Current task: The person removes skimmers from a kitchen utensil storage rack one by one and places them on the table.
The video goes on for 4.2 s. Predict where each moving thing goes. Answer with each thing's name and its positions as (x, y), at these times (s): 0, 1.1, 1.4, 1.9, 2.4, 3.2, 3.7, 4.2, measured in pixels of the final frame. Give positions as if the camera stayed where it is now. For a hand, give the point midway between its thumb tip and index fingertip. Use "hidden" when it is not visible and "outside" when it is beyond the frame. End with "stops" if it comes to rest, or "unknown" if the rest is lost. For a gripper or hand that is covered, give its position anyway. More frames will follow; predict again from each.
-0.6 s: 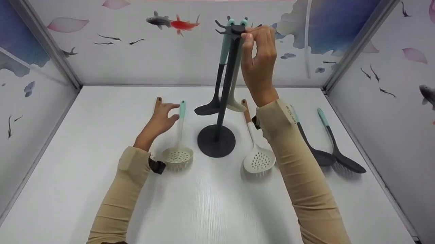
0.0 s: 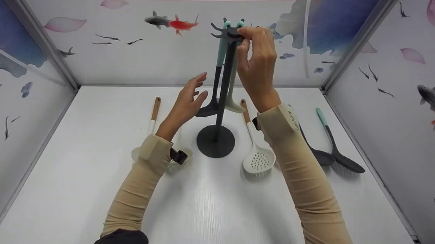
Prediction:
black skimmer with teal handle: (217, 79) (207, 88) (206, 90) (204, 89) (201, 87) (159, 96) (123, 107) (114, 118)
left hand: (209, 84) (213, 79) (213, 79) (211, 80) (208, 77) (165, 83) (130, 93) (119, 105)
right hand: (244, 38) (243, 29) (242, 25) (232, 35) (237, 30) stops

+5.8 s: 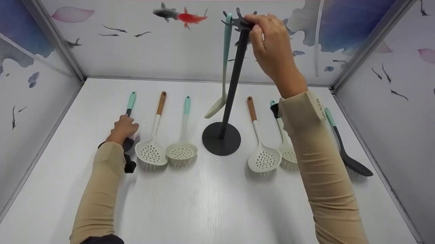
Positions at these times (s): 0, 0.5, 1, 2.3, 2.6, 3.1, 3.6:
cream skimmer with teal handle: (224, 73) (224, 73) (222, 77) (175, 81) (147, 84) (102, 95) (77, 107)
left hand: (139, 122) (183, 87) (225, 77) (181, 72) (153, 75) (109, 85) (86, 98)

